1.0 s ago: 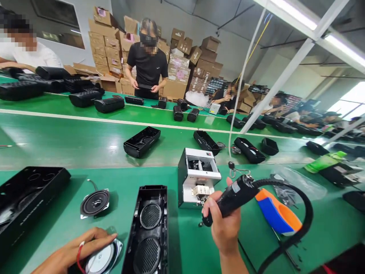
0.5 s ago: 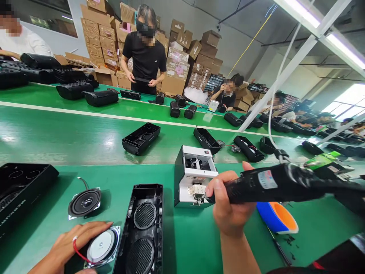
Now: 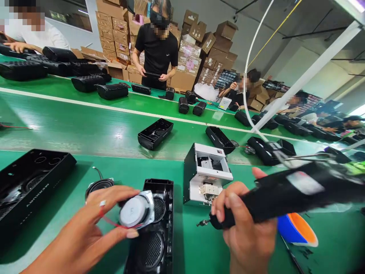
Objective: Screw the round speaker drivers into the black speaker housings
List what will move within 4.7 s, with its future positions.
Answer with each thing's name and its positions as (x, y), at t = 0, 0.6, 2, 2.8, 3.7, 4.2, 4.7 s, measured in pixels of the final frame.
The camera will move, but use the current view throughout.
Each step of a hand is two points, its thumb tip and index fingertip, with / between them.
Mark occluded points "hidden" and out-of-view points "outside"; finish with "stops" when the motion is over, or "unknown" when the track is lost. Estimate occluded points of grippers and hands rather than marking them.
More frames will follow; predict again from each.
black electric screwdriver: (282, 194) (236, 177) (198, 170) (289, 211) (235, 215) (210, 217) (211, 213)
right hand: (231, 190)/(255, 170) (198, 168)/(226, 152) (167, 177)/(179, 165) (242, 185)/(288, 177) unknown

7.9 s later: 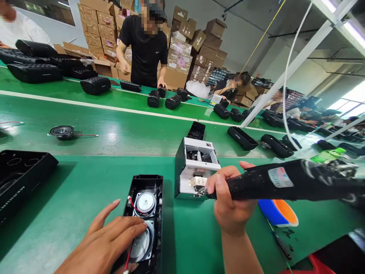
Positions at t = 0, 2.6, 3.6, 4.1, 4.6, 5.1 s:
black electric screwdriver: (271, 183) (284, 193) (273, 183) (268, 178) (243, 208) (214, 244)
round speaker driver: (140, 242) (146, 239) (146, 235) (146, 232) stops
black speaker housing: (143, 226) (143, 226) (148, 216) (147, 223) (150, 226) (149, 226)
left hand: (121, 258)/(150, 231) (132, 243)/(154, 223) (176, 225)/(173, 240) (184, 184)/(186, 188) (141, 262)/(161, 214) (145, 260)/(161, 216)
right hand: (219, 173)/(240, 164) (223, 175)/(252, 163) unknown

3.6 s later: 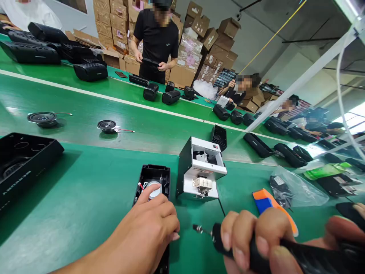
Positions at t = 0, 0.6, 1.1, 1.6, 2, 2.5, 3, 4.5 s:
black electric screwdriver: (289, 192) (283, 186) (256, 215) (224, 249) (222, 242) (219, 232) (225, 258) (233, 273)
round speaker driver: (153, 190) (153, 190) (153, 190) (153, 190) (153, 190) (153, 190) (153, 190) (144, 201)
round speaker driver: (148, 231) (150, 229) (149, 228) (150, 228) (151, 229) (151, 229) (148, 228) (165, 226)
black speaker housing: (151, 213) (150, 220) (151, 222) (150, 223) (151, 224) (151, 222) (149, 223) (158, 222)
left hand: (179, 224)/(174, 239) (190, 183)/(191, 188) (140, 257)/(161, 211) (143, 256)/(162, 213) (141, 258)/(163, 213) (140, 254)/(163, 213) (128, 219)/(156, 214) (150, 248)/(164, 227)

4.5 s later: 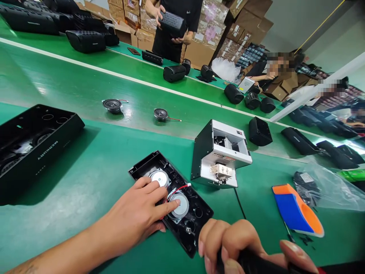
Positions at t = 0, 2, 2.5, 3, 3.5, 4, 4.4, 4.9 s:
black electric screwdriver: (259, 264) outside outside outside (347, 203) (275, 252) (261, 221) (259, 224)
round speaker driver: (159, 180) (142, 199) (157, 232) (156, 231) (156, 230) stops
round speaker driver: (179, 205) (170, 202) (166, 191) (166, 186) (166, 189) (167, 192) stops
black speaker housing: (173, 201) (159, 201) (163, 206) (163, 203) (163, 203) (162, 211) stops
left hand: (164, 222)/(178, 206) (157, 175)/(155, 184) (143, 201)/(155, 174) (163, 219)/(173, 219) (166, 236)/(176, 215) (155, 237)/(173, 187) (155, 241)/(171, 189) (157, 240)/(172, 188)
right hand: (233, 255)/(225, 260) (276, 250)/(293, 265) (257, 169)/(307, 164) (274, 173)/(340, 176) (258, 175)/(301, 167) (238, 231)/(244, 247) (201, 197)/(229, 184) (187, 205)/(214, 191)

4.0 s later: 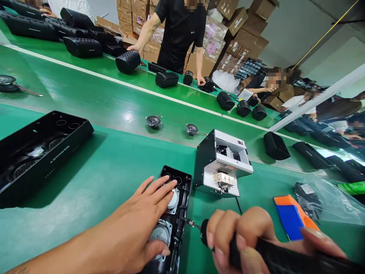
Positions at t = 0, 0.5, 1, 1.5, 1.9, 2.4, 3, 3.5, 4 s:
black electric screwdriver: (279, 257) (265, 228) (263, 231) (272, 247) outside (351, 215) (275, 254) (263, 231) (255, 251)
left hand: (159, 245)/(177, 194) (159, 250)/(175, 196) (161, 249)/(175, 195) (158, 244)/(175, 194) (157, 234)/(173, 191) (160, 236)/(176, 191) (161, 245)/(176, 193) stops
right hand: (244, 238)/(250, 253) (208, 204)/(234, 192) (194, 212)/(220, 198) (207, 218)/(239, 202) (281, 185)/outside (263, 185)/(301, 179) (226, 234)/(242, 228) (203, 213)/(234, 189) (195, 234)/(228, 219)

